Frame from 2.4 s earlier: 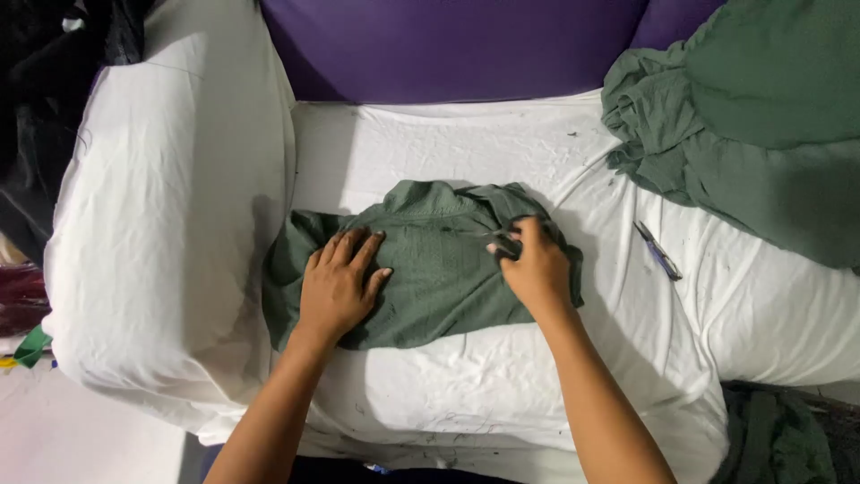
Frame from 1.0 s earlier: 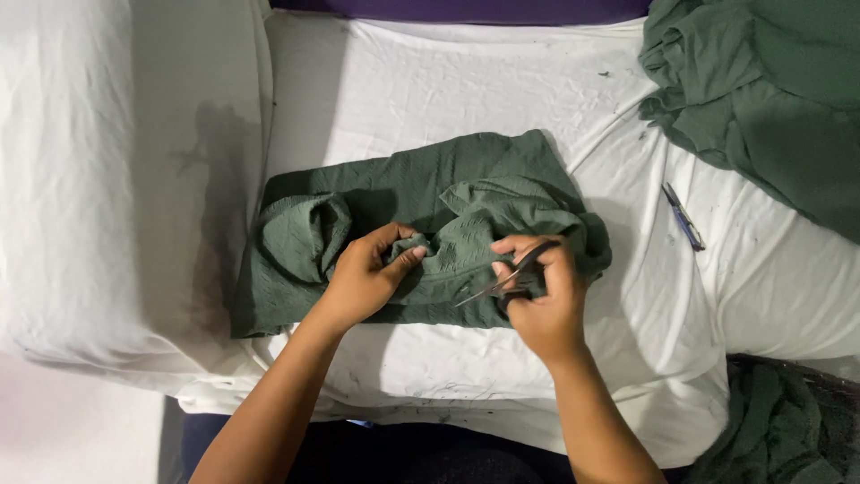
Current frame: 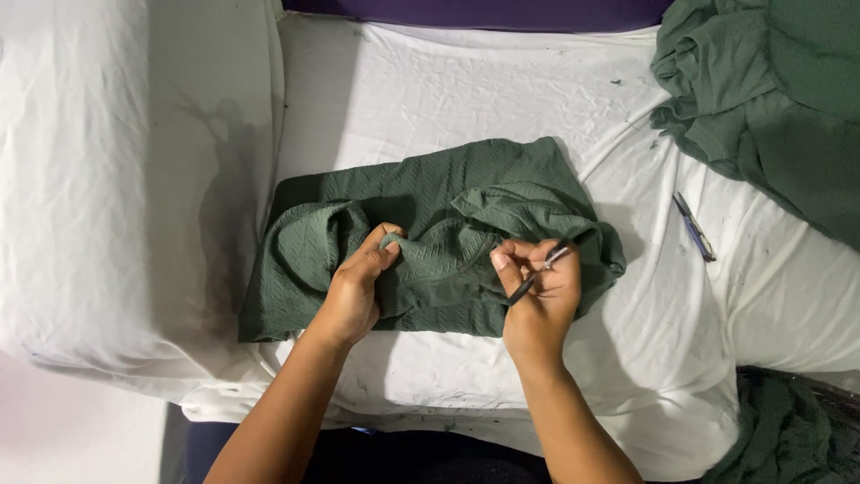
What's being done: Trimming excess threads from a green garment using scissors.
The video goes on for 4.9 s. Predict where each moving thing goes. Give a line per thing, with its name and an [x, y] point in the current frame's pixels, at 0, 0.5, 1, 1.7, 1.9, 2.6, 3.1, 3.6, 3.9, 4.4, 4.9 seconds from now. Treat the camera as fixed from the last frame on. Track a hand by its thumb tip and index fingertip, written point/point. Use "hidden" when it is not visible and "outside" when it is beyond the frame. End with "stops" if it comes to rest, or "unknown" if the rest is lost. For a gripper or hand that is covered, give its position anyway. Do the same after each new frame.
black-handled scissors: [540, 272] [520, 279] [537, 307] [491, 301] [489, 302] [517, 291] [446, 265] [551, 297] [522, 283] [560, 289] [555, 294]
left hand: [395, 245]/[406, 246] [396, 245]/[405, 243] [439, 271]/[410, 253] [433, 267]/[409, 246] [433, 267]/[409, 249] [430, 260]/[433, 255] [441, 268]/[448, 261] [428, 258]/[439, 250] [467, 329]/[499, 318] [449, 299]/[450, 276] [453, 282]/[449, 261]
right hand: [500, 252]/[531, 254] [486, 260]/[513, 266] [489, 326]/[535, 256] [484, 314]/[516, 308] [490, 310]/[513, 310] [502, 303]/[525, 304] [441, 265]/[462, 245] [504, 304]/[532, 285] [475, 286]/[519, 270] [526, 277]/[562, 282] [531, 279]/[576, 285]

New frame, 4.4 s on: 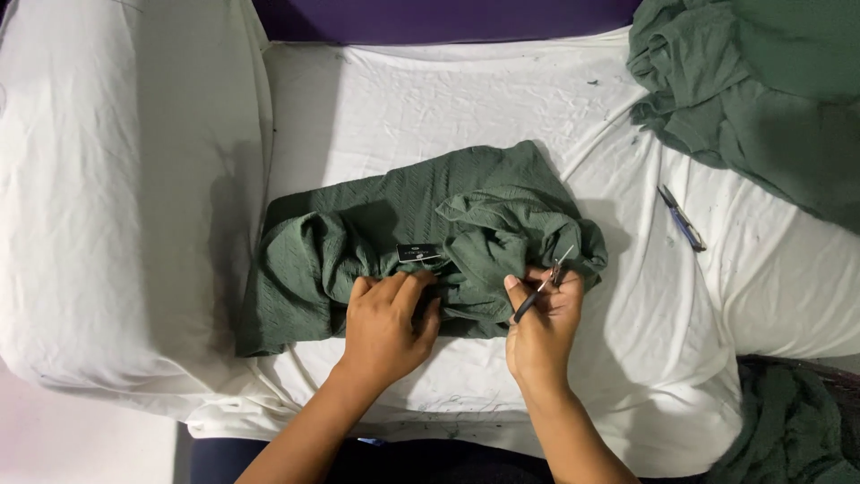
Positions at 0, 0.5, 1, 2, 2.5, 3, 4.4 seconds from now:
black-handled scissors: [543, 286] [536, 291] [532, 248] [461, 278] [491, 272] [494, 266] [481, 288]
left hand: [434, 303]/[432, 280] [437, 287]/[431, 266] [437, 301]/[442, 260] [434, 289]/[426, 260] [433, 291]/[427, 260] [435, 292]/[428, 261] [424, 274]/[420, 264]
right hand: [509, 277]/[544, 279] [512, 278]/[554, 281] [502, 242]/[532, 241] [450, 287]/[473, 267] [465, 269]/[491, 259] [465, 264]/[496, 253] [469, 303]/[495, 294]

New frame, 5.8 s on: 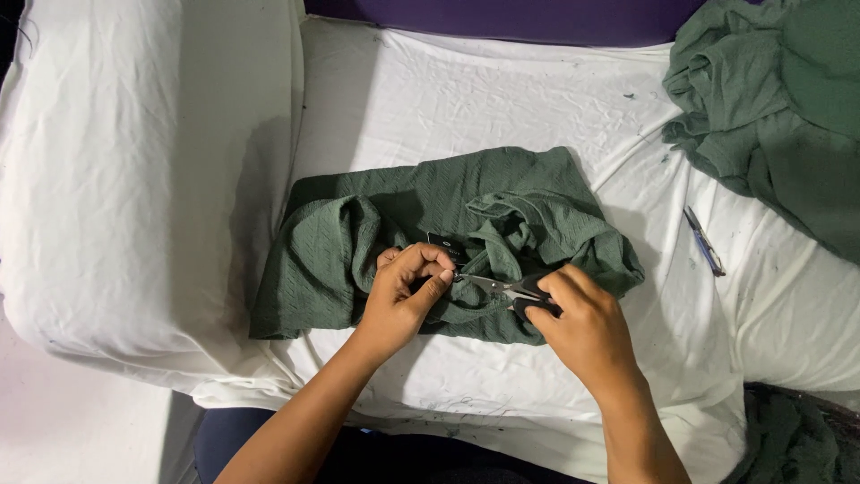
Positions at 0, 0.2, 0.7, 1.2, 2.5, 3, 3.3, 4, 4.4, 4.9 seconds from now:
green textured garment with hang tag: [441, 242] [442, 242] [446, 244] [455, 244] [456, 246] [454, 245] [456, 244] [449, 245] [502, 115] [457, 211]
black-handled scissors: [512, 292] [536, 280] [525, 277] [557, 289] [560, 285] [609, 294] [534, 286] [504, 222] [797, 98] [602, 281]
left hand: [450, 272]/[453, 265] [450, 274]/[453, 262] [461, 286]/[451, 266] [463, 291]/[475, 274] [498, 320]/[488, 271] [489, 309]/[488, 290] [491, 313]/[489, 295] [437, 325]/[434, 239] [402, 130]/[390, 52] [417, 305]/[419, 277]
right hand: [534, 301]/[542, 296] [519, 298]/[546, 292] [500, 280]/[528, 274] [502, 293]/[529, 281] [516, 284]/[547, 273] [580, 281]/[608, 286] [525, 289]/[551, 281] [501, 238]/[517, 213] [733, 71]/[807, 83] [586, 294]/[621, 281]

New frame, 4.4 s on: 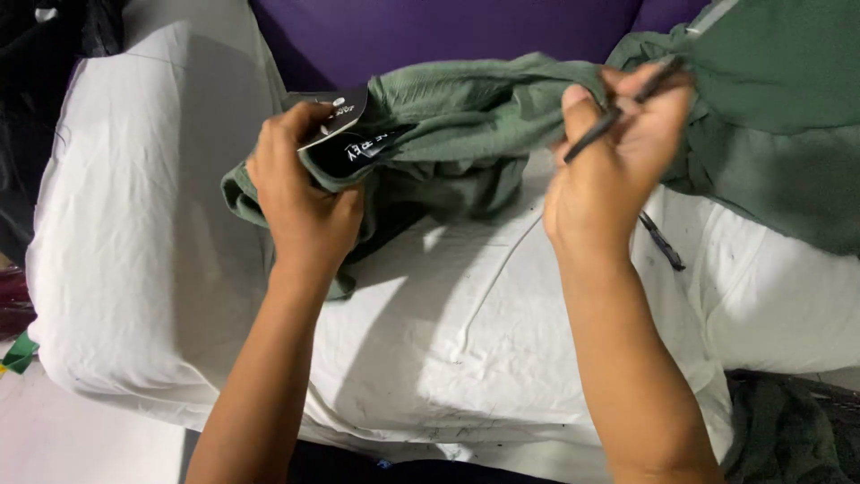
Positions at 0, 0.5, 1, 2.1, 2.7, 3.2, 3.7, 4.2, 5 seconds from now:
green textured garment with hang tag: [417, 148] [420, 234] [417, 231] [417, 228] [414, 230] [413, 229] [419, 227] [419, 234] [417, 242]
black-handled scissors: [623, 108] [560, 282] [448, 297] [473, 263] [466, 268] [551, 270] [477, 289] [533, 302] [511, 322]
left hand: [349, 170]/[328, 114] [391, 319]/[390, 293] [398, 314]/[397, 271] [396, 284]/[386, 272] [416, 290]/[411, 280] [391, 263]/[392, 262] [400, 301]/[407, 311] [397, 313]/[407, 300] [410, 361]/[410, 345]
right hand: [577, 95]/[624, 97] [549, 296]/[575, 279] [448, 295]/[459, 277] [447, 267]/[472, 257] [442, 278]/[463, 257] [506, 272]/[561, 229] [478, 301]/[495, 277] [518, 302]/[545, 296] [499, 328]/[509, 319]

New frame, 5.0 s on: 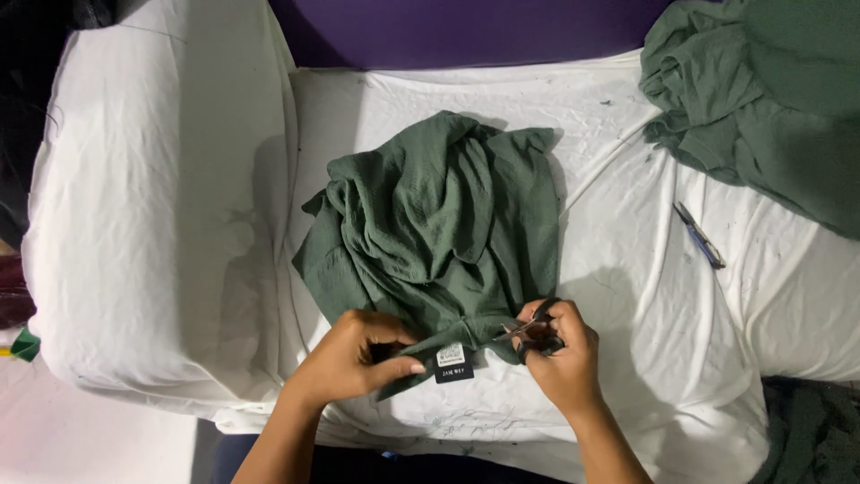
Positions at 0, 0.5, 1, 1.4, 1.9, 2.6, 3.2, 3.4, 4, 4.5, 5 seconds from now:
green textured garment with hang tag: [433, 239] [430, 242] [433, 243] [433, 246] [437, 246] [442, 257] [435, 264] [442, 264] [407, 168] [442, 251] [436, 247]
black-handled scissors: [532, 327] [467, 261] [550, 294] [548, 316] [539, 259] [609, 314] [521, 278] [504, 253] [720, 215] [598, 276] [506, 271]
left hand: [424, 369]/[424, 352] [400, 278]/[409, 270] [425, 287]/[411, 271] [405, 288]/[404, 282] [403, 316]/[395, 308] [300, 298]/[310, 287] [292, 297]/[301, 285] [360, 270]/[321, 254] [194, 207]/[128, 132] [327, 292]/[308, 254] [433, 335]/[425, 284]
right hand: [518, 332]/[530, 324] [469, 269]/[485, 251] [506, 292]/[538, 280] [513, 324]/[534, 308] [514, 265]/[542, 251] [591, 310]/[616, 302] [525, 299]/[542, 272] [492, 275]/[525, 245] [650, 205]/[698, 193] [581, 283]/[599, 259] [492, 282]/[526, 265]

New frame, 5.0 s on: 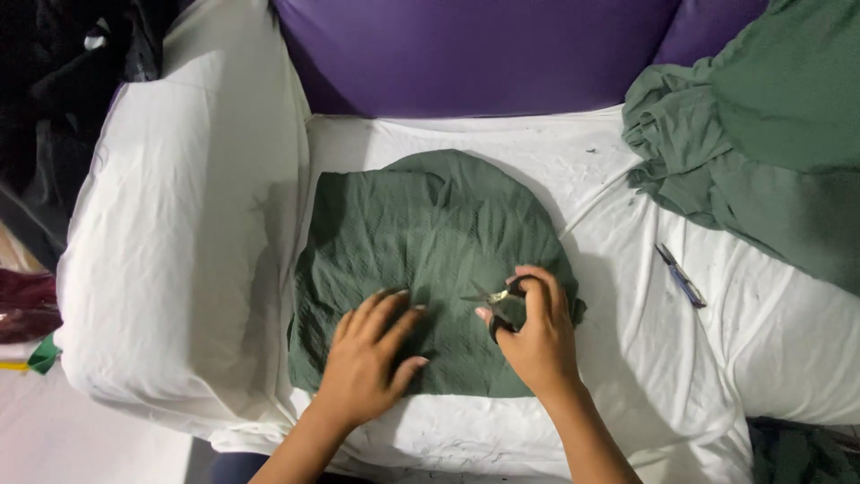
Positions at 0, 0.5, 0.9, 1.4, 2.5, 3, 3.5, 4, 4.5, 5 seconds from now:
green textured garment with hang tag: [433, 276] [433, 276] [441, 286] [438, 295] [440, 288] [435, 297] [433, 296] [437, 293] [437, 292] [431, 288]
black-handled scissors: [497, 300] [488, 283] [529, 264] [534, 247] [525, 249] [588, 288] [524, 271] [524, 282] [500, 272] [559, 303]
left hand: [426, 358]/[421, 309] [387, 295]/[379, 299] [355, 306]/[345, 313] [379, 281]/[351, 265] [374, 305]/[370, 267] [324, 323]/[300, 276] [431, 252]/[428, 225] [441, 230]/[441, 232] [449, 253]/[445, 241] [454, 301]/[447, 289]
right hand: [483, 310]/[516, 295] [464, 289]/[492, 268] [528, 274]/[548, 255] [509, 262]/[539, 251] [516, 276]/[538, 248] [559, 290]/[601, 276] [482, 281]/[539, 230] [491, 285]/[522, 259] [467, 270]/[498, 260] [523, 303]/[547, 296]

